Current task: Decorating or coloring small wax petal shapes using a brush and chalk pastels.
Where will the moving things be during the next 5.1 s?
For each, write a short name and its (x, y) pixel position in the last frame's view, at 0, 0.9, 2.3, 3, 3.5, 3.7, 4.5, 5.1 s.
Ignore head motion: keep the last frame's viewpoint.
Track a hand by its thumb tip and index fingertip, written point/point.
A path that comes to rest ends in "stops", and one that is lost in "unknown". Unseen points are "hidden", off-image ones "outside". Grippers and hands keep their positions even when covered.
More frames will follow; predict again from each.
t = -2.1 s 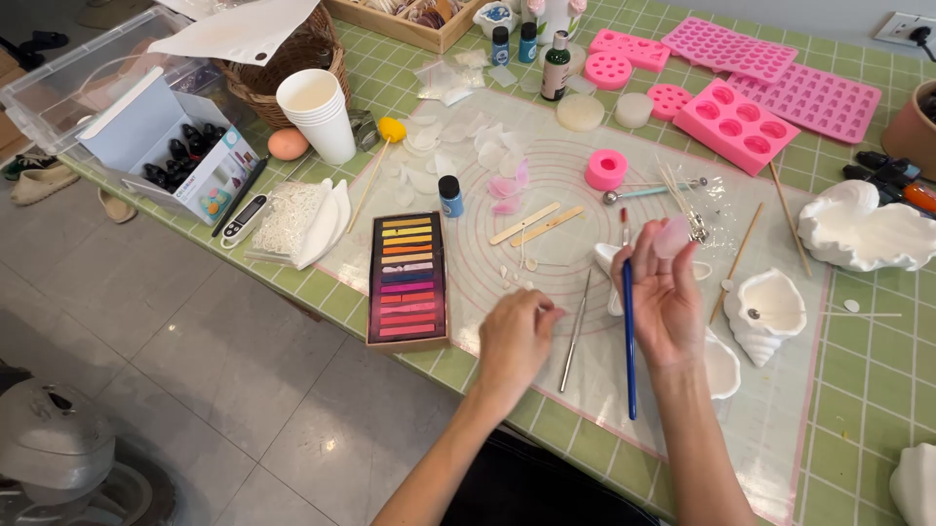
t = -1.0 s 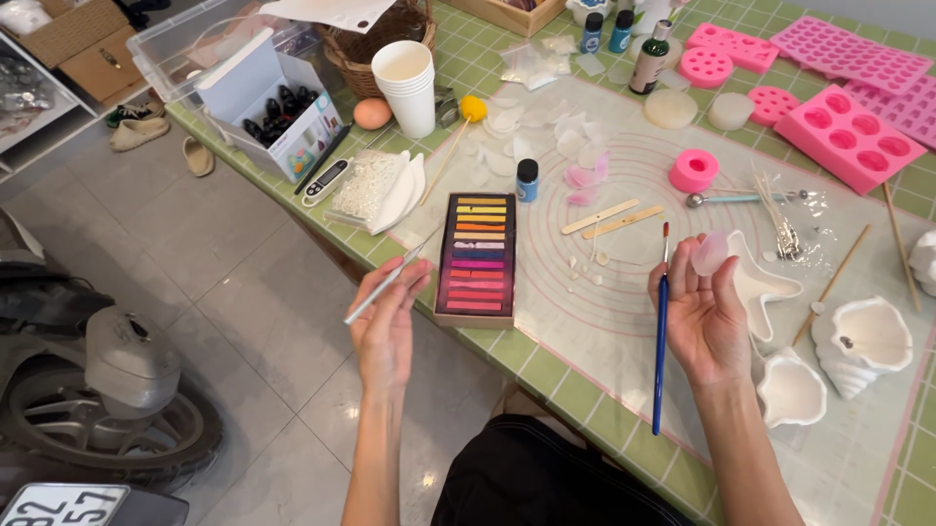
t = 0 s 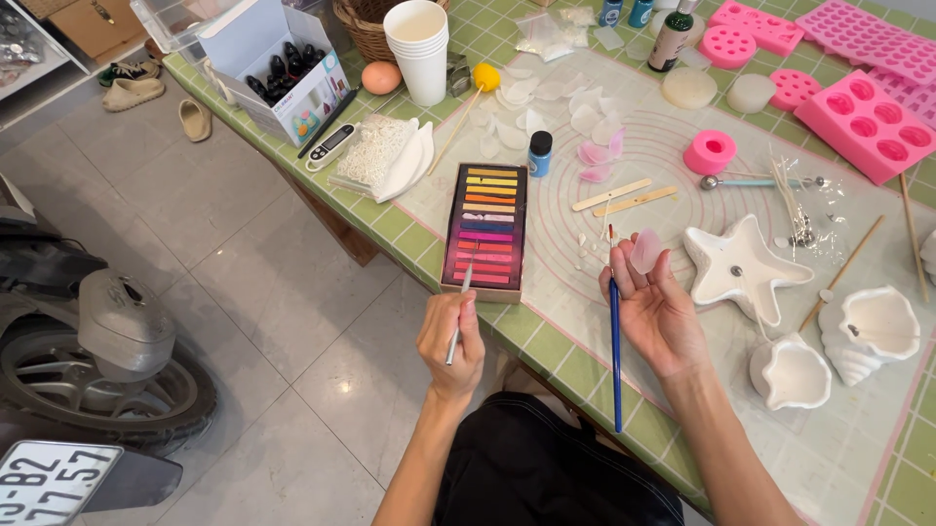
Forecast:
silver metal craft knife: (459, 313) (478, 306) (461, 309) (448, 311) (460, 312) (460, 315) (495, 312) (475, 309)
left hand: (466, 296)/(470, 296) (486, 291)/(490, 292) (465, 294)/(475, 300) (454, 291)/(463, 294) (464, 292)/(473, 298) (472, 295)/(479, 304) (500, 294)/(504, 305) (481, 291)/(489, 299)

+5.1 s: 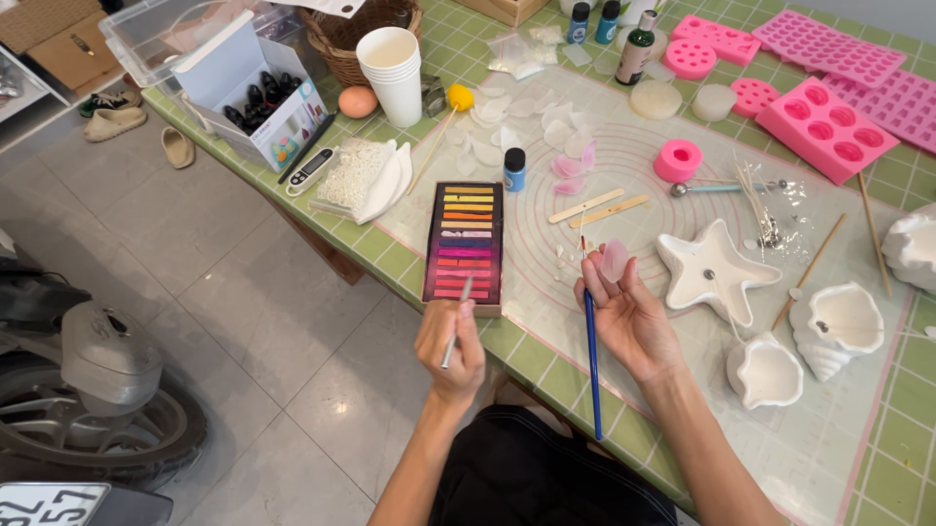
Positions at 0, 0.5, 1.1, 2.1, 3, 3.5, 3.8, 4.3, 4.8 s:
blue paintbrush: (592, 340) (593, 340) (593, 339) (593, 339) (594, 339) (592, 338) (595, 340) (614, 329) (617, 329)
pink wax petal: (613, 262) (615, 261) (615, 260) (614, 260) (615, 260) (614, 258) (616, 259) (652, 250) (655, 251)
silver metal craft knife: (456, 321) (456, 321) (455, 322) (456, 328) (413, 327) (419, 325) (423, 329) (536, 285) (533, 281)
left hand: (461, 303)/(470, 311) (463, 301)/(470, 310) (466, 309)/(474, 314) (457, 310)/(468, 311) (417, 305)/(427, 306) (423, 308)/(432, 312) (422, 312)/(433, 312) (541, 312)/(546, 290) (546, 312)/(550, 283)
right hand: (641, 263)/(608, 251) (642, 263)/(611, 251) (640, 262)/(612, 248) (640, 261)/(610, 249) (641, 260)/(610, 247) (639, 260)/(610, 247) (641, 261)/(612, 247) (677, 255)/(652, 239) (682, 253)/(656, 239)

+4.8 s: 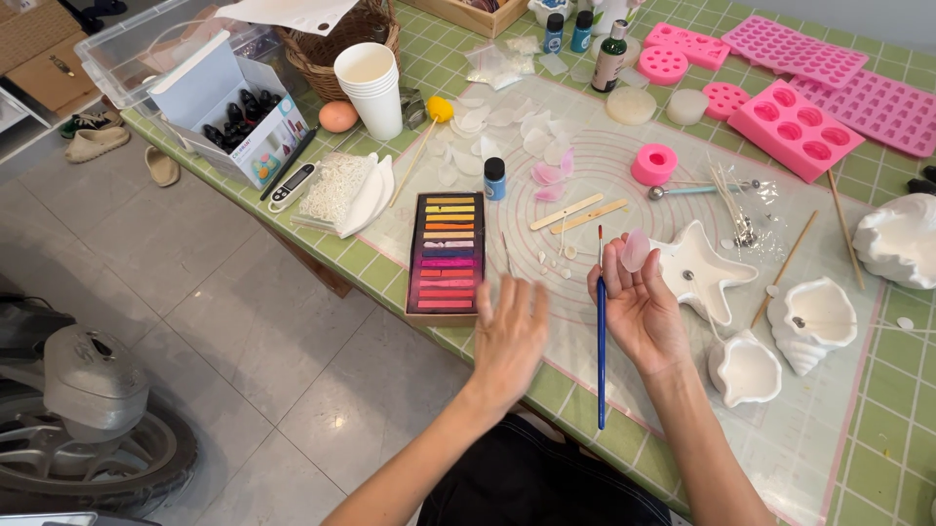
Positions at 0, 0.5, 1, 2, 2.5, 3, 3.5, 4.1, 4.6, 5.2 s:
blue paintbrush: (601, 330) (544, 332) (395, 257) (407, 243) (418, 237) (407, 240) (511, 253) (531, 277) (539, 282) (529, 272)
pink wax petal: (635, 251) (608, 262) (588, 265) (579, 269) (579, 269) (577, 271) (580, 270) (583, 270) (584, 268) (590, 266)
left hand: (530, 317)/(533, 288) (552, 332)/(563, 317) (388, 245)/(403, 254) (409, 236)/(416, 242) (430, 229)/(434, 246) (430, 229)/(432, 247) (539, 249)/(537, 263) (563, 265)/(559, 276) (572, 268)/(565, 280) (558, 260)/(558, 274)
right hand: (661, 253)/(635, 240) (632, 265)/(607, 252) (613, 268)/(594, 260) (605, 270)/(580, 267) (603, 269)/(578, 267) (602, 270)/(575, 270) (602, 273)/(573, 263) (605, 274)/(579, 263) (609, 270)/(584, 263) (611, 271)/(587, 258)

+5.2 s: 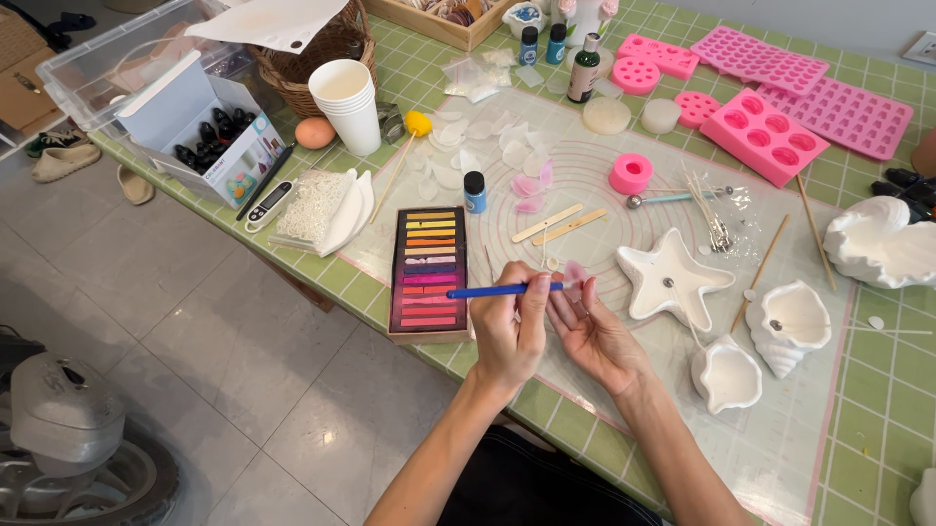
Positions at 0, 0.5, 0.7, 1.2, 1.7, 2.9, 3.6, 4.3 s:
blue paintbrush: (515, 289) (512, 280) (507, 278) (518, 272) (540, 253) (536, 261) (532, 275) (534, 294)
left hand: (544, 277)/(544, 290) (542, 264)/(543, 270) (531, 262)/(533, 271) (548, 253)/(549, 265) (571, 244)/(566, 260) (561, 248)/(558, 262) (565, 257)/(560, 270) (565, 267)/(558, 280)
right hand: (595, 282)/(571, 270) (599, 277)/(579, 260) (601, 279)/(582, 261) (600, 280)/(580, 261) (604, 276)/(588, 261) (604, 277)/(589, 264) (604, 276)/(578, 257) (599, 279)/(581, 259)

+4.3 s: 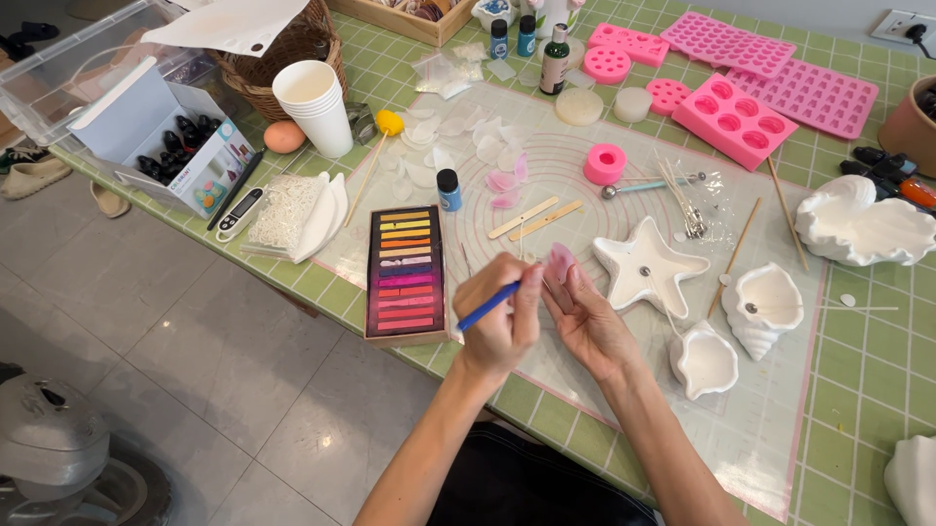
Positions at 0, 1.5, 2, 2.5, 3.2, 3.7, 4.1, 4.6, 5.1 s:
blue paintbrush: (506, 292) (503, 270) (498, 270) (501, 262) (509, 256) (495, 249) (586, 181) (840, 108) outside
pink wax petal: (560, 262) (559, 265) (556, 262) (558, 263) (562, 260) (559, 255) (665, 225) (859, 207) outside
left hand: (535, 264)/(529, 277) (524, 248)/(526, 261) (522, 247)/(523, 263) (536, 241)/(535, 253) (541, 237)/(537, 252) (531, 239)/(524, 258) (638, 172)/(631, 193) (904, 106)/(887, 130) outside
right hand: (577, 272)/(559, 252) (577, 272)/(557, 257) (578, 272)/(563, 261) (579, 271)/(564, 261) (583, 267)/(568, 256) (583, 262)/(561, 249) (693, 237)/(671, 226) (902, 224)/(865, 203) outside

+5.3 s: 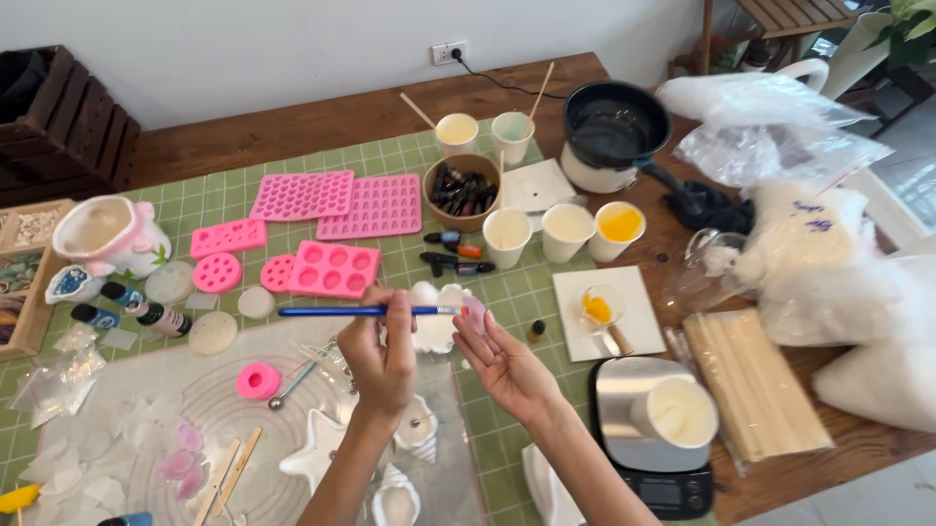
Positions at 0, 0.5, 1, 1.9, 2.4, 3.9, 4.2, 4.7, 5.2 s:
blue paintbrush: (374, 311) (392, 329) (258, 406) outside outside outside outside outside hidden
pink wax petal: (474, 314) (475, 325) (394, 362) outside outside outside stops
wooden skewer: (404, 376) (404, 376) (404, 376) (404, 376) (404, 376) (404, 376) (404, 376) (290, 324) (497, 221)
left hand: (399, 296)/(407, 311) (420, 308)/(425, 326) (273, 373)/(285, 376) outside outside (289, 396)/(286, 389) (358, 366)/(351, 366) (295, 337)/(291, 320) (474, 189)/(474, 181)
right hand: (495, 317)/(478, 311) (501, 325)/(478, 319) (425, 360)/(408, 357) outside (238, 518)/(247, 515) (333, 427)/(333, 439) (453, 376)/(449, 363) (533, 344)/(516, 337) (568, 295)/(548, 291)

